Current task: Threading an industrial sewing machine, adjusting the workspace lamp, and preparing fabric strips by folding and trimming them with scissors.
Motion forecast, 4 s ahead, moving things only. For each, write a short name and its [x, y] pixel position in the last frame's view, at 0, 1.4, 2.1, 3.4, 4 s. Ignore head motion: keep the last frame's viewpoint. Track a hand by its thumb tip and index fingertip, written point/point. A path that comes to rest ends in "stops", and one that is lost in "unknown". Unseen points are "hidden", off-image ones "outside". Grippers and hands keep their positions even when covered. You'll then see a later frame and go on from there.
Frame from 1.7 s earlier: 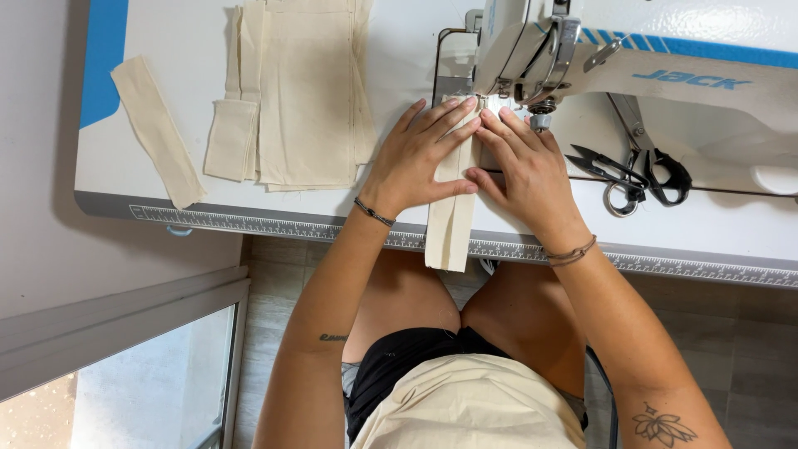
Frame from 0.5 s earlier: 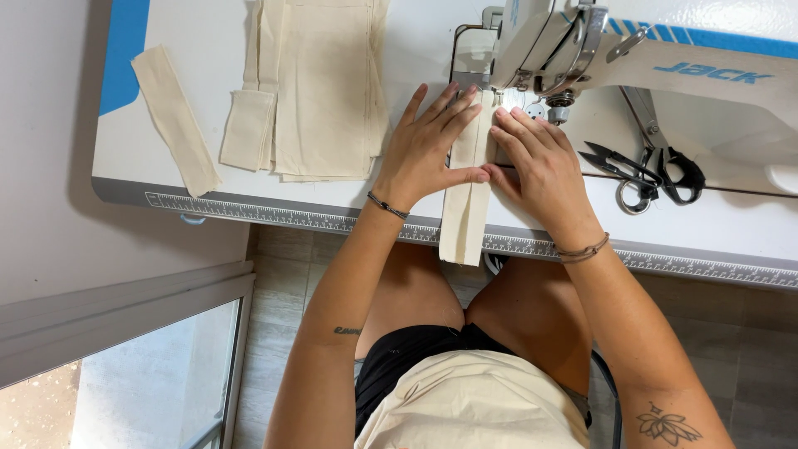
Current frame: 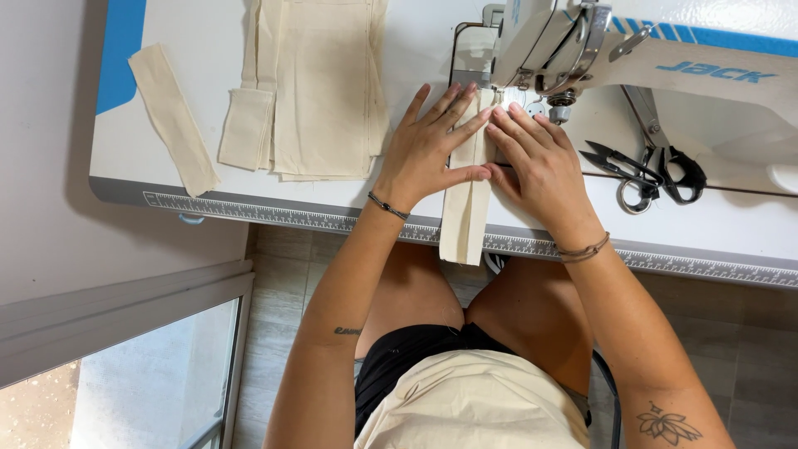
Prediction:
left hand: [492, 174]/[492, 107] [486, 161]/[496, 110] [485, 157]/[497, 119] [497, 158]/[484, 138] [502, 162]/[503, 123]
right hand: [488, 159]/[489, 124] [482, 166]/[493, 134] [491, 190]/[487, 179] [468, 249]/[460, 245] [477, 255]/[464, 243]

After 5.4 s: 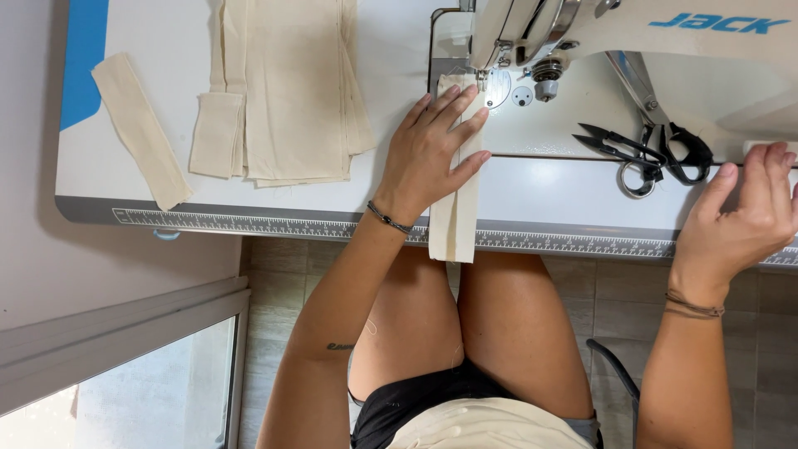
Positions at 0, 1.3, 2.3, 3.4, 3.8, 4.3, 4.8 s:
folded cream fabric strip: [458, 170] [456, 174] [458, 159] [460, 123] [460, 110] [459, 88] [456, 83]
left hand: [488, 150]/[486, 114] [481, 143]/[487, 117] [479, 150]/[483, 126] [470, 114]/[477, 89] [471, 102]/[475, 80] [467, 131]/[471, 109] [457, 184]/[472, 155]

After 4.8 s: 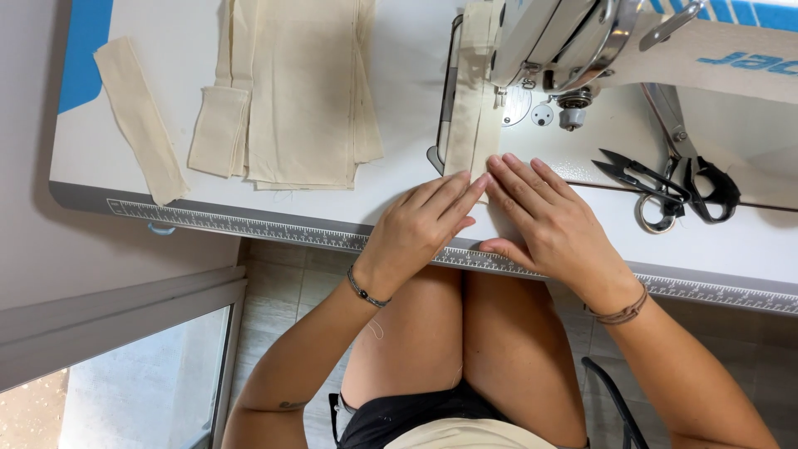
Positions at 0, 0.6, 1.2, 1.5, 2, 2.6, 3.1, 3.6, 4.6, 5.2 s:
folded cream fabric strip: [473, 100] [474, 92] [474, 93] [474, 87] [474, 66] [479, 36] [485, 9] [482, 3] outside outside
small black thread snips: [646, 186] [646, 186] [646, 186] [646, 186] [646, 186] [646, 186] [646, 186] [646, 186] [646, 186] [601, 195]
left hand: [465, 205]/[483, 178] [487, 248]/[473, 186] [492, 250]/[475, 180] [494, 244]/[475, 173] [499, 224]/[479, 153] [505, 187]/[484, 124] [505, 164]/[487, 104] [499, 154]/[485, 97] [482, 132]/[483, 90] [482, 25]/[475, 27]
right hand: [476, 249]/[485, 174] [478, 247]/[483, 185] [473, 251]/[483, 184] [472, 250]/[483, 178] [475, 233]/[487, 157] [481, 207]/[492, 131] [480, 202]/[492, 125] [783, 197]/outside [688, 214]/[721, 190] [592, 212]/[601, 182]

